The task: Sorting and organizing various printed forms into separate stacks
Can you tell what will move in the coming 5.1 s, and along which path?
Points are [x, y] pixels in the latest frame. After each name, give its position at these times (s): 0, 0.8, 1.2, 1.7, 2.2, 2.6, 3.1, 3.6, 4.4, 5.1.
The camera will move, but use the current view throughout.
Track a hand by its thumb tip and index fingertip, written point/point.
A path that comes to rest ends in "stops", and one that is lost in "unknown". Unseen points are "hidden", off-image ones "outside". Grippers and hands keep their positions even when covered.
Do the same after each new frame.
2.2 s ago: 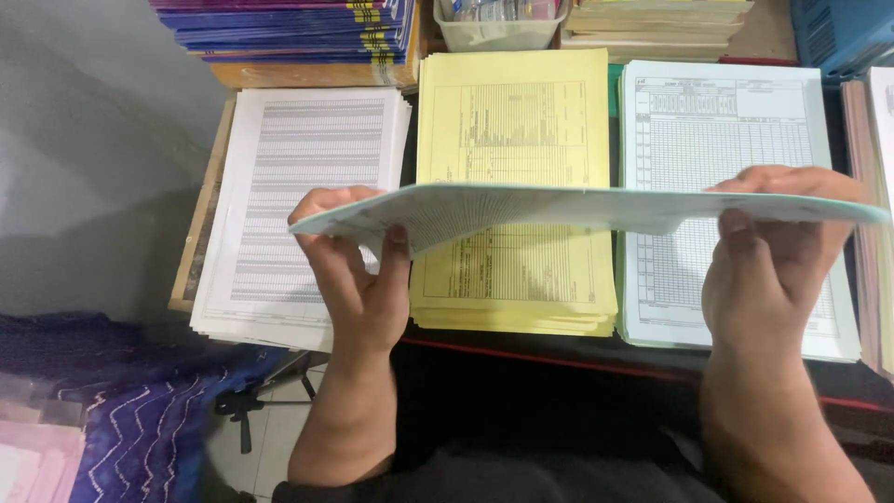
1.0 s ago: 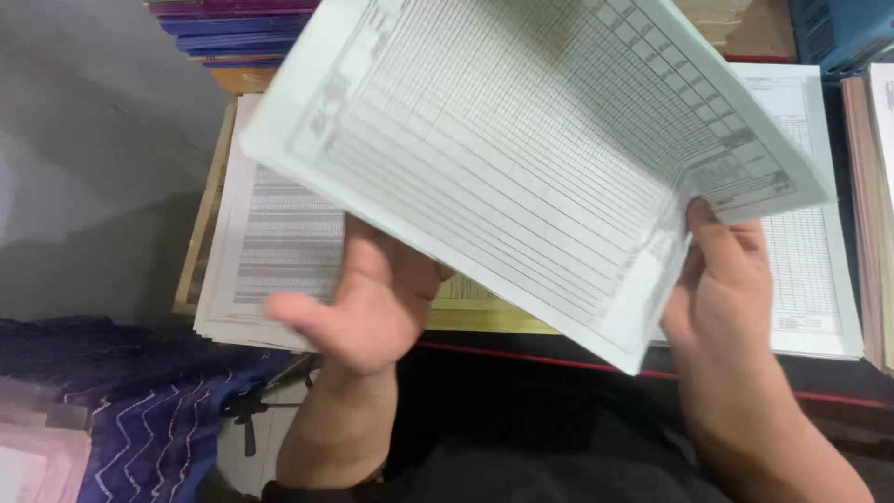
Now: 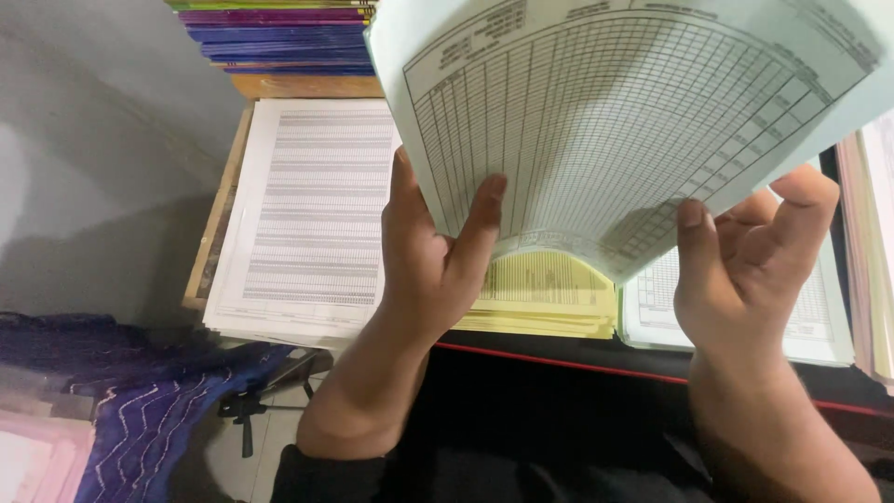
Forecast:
bundle of pale blue-green forms: [594, 119] [624, 137] [565, 183] [584, 200] [583, 190] [616, 249] [694, 274] [791, 208] [737, 209] [733, 208]
left hand: [497, 183]/[464, 138] [455, 225]/[438, 188] [409, 247]/[393, 213] [409, 225]/[394, 212] [412, 218]/[377, 180] [467, 270]/[468, 203] [416, 256]/[508, 203] [478, 275]/[467, 245] [486, 279]/[479, 261] [487, 278]/[484, 262]
right hand: [695, 204]/[759, 190] [709, 209]/[771, 134] [698, 244]/[719, 201] [704, 214]/[754, 180] [714, 214]/[748, 182] [757, 260]/[749, 225] [806, 402]/[800, 369] [813, 314]/[812, 320] [809, 291]/[803, 254] [790, 314]/[799, 273]

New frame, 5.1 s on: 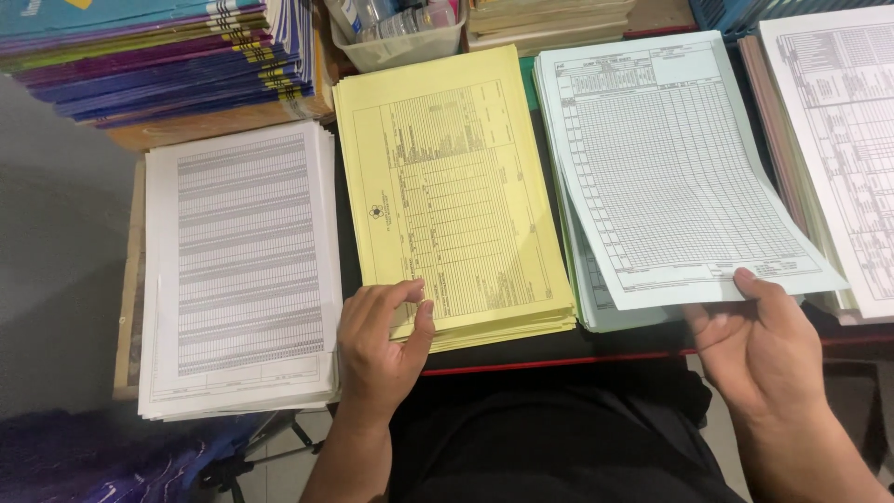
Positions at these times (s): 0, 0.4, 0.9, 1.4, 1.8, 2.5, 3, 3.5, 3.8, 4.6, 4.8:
white printed form: [845, 154] [845, 154] [845, 154] [845, 154] [845, 154] [845, 154] outside outside outside [546, 218] [473, 249]
yellow printed form: hidden hidden hidden hidden hidden hidden hidden [834, 220] [851, 204] [512, 307] [442, 345]
left hand: [430, 304]/[423, 288] [432, 303]/[425, 287] [442, 310]/[418, 289] [412, 288]/[353, 246] [465, 342]/[416, 256] [466, 324]/[437, 280] [460, 323]/[436, 283] [459, 326]/[436, 282] [457, 324]/[434, 283] [476, 366]/[451, 314] [468, 395]/[410, 294]
right hand: [736, 275]/[738, 230] [706, 332]/[699, 358] [683, 302]/[683, 315] [554, 304]/[540, 287] [550, 319]/[545, 283] [822, 244]/[863, 201] [818, 256]/[840, 214] [859, 242]/[849, 227] [891, 232]/[891, 231] [536, 369]/[525, 302] [457, 393]/[430, 302]

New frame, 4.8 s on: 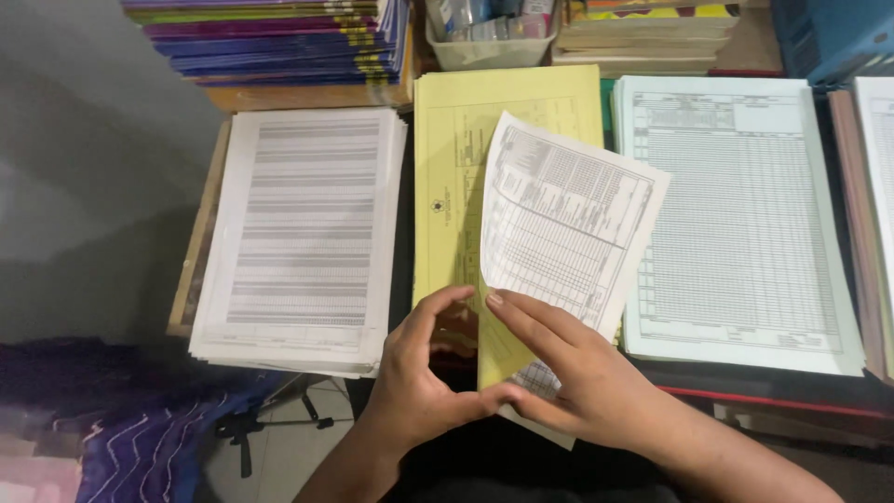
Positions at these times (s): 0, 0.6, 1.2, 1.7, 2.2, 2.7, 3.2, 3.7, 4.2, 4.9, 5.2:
white printed form: [566, 251] [538, 261] [505, 235] [504, 207] [513, 204] [519, 201] [518, 198] [517, 197] [507, 198] [432, 205] [305, 258]
yellow printed form: [496, 342] hidden hidden hidden [580, 303] [588, 308] [586, 304] [568, 290] [581, 280] [509, 199] [509, 199]
left hand: [518, 395]/[472, 288] [420, 329]/[418, 288] [409, 312]/[404, 293] [540, 351]/[539, 327] [541, 321]/[544, 298] [543, 322]/[534, 299] [537, 325]/[524, 302] [529, 309]/[518, 285] [532, 316]/[542, 300] [430, 314]/[436, 302] [289, 355]/[312, 368]
right hand: [503, 393]/[492, 299] [522, 441]/[456, 374] [562, 355]/[558, 349] [597, 306]/[578, 303] [576, 309]/[581, 272] [574, 308]/[598, 270] [583, 317]/[626, 261] [580, 325]/[583, 308] [586, 333]/[581, 326] [579, 330]/[575, 317] [574, 332]/[574, 320]

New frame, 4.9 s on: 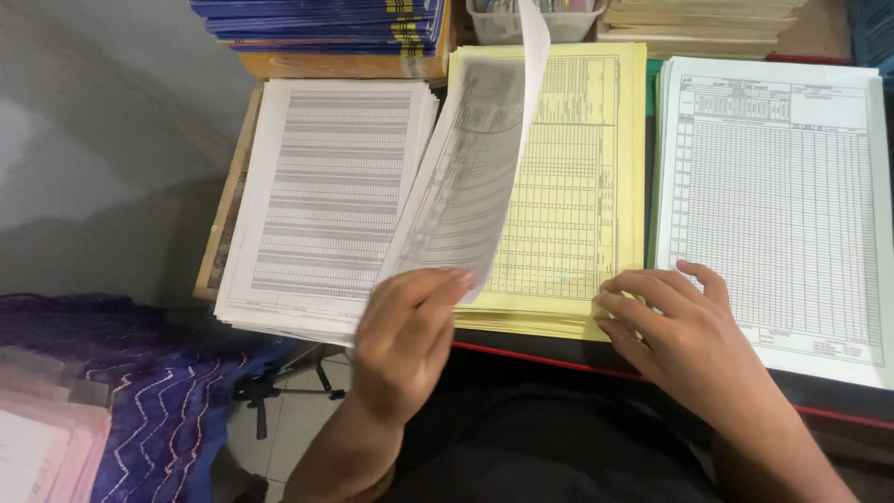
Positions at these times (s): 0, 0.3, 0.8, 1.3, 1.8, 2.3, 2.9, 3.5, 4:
white printed form: [468, 182] [339, 228] [294, 206] [306, 208] [328, 203] [322, 202] [328, 204] [336, 209] [336, 209]
left hand: [456, 293]/[464, 282] [317, 324]/[338, 338] [282, 312]/[285, 312] [304, 310]/[306, 319] [329, 296]/[336, 300] [330, 298]/[331, 300] [330, 331]/[354, 297] [528, 321]/[528, 316] [532, 310]/[530, 309]
right hand: [606, 321]/[603, 308] [601, 322]/[602, 310] [600, 326]/[599, 311] [598, 329]/[596, 308] [596, 327]/[595, 307] [600, 327]/[598, 308] [612, 323]/[606, 306] outside outside

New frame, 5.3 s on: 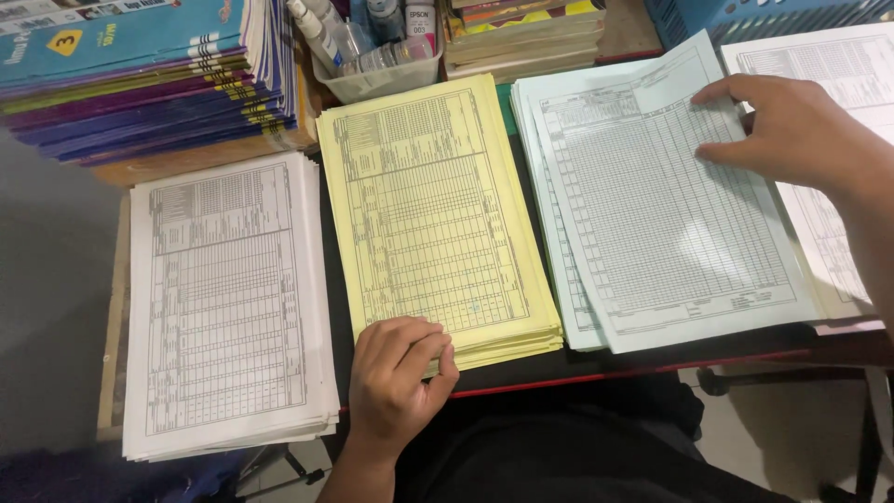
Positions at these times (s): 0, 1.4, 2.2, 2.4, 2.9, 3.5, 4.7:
pale blue grid form: [664, 203] [640, 200] stops
white printed form: [838, 91] [838, 91] [853, 154] [849, 159] [845, 165] [839, 166] [774, 183]
right hand: [701, 153]/[699, 103] [764, 146]/[806, 82] [770, 169]/[788, 137] [769, 181]/[776, 134] [779, 182]/[781, 143] [778, 187]/[761, 156] [779, 181]/[795, 144]

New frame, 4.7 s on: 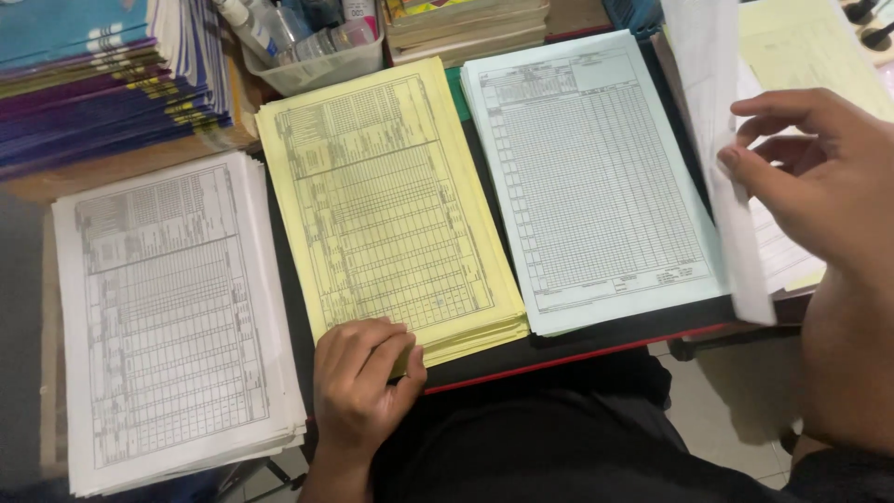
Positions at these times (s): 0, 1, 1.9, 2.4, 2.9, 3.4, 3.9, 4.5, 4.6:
white printed form: [719, 154] [396, 212] [161, 326] [170, 323] [168, 318] stops
pale yellow form with emblem: [803, 63] [803, 63] [803, 63] [803, 63] [803, 63] [803, 63] [803, 63] [799, 106] [800, 103]
left hand: [420, 342]/[410, 343] [401, 402]/[346, 374] [68, 462]/outside [75, 464]/[14, 426] [85, 447]/outside [212, 417]/[171, 409] [383, 353]/[386, 342] [404, 365]/[388, 346] [406, 367]/[387, 345]
right hand: [723, 151]/[737, 114] [440, 358]/[414, 264] [534, 310]/[519, 241] [529, 310]/[512, 240] [529, 314]/[508, 244] [615, 256]/[608, 216] [729, 178]/[766, 128] [742, 163]/[736, 126] [739, 167]/[721, 134]

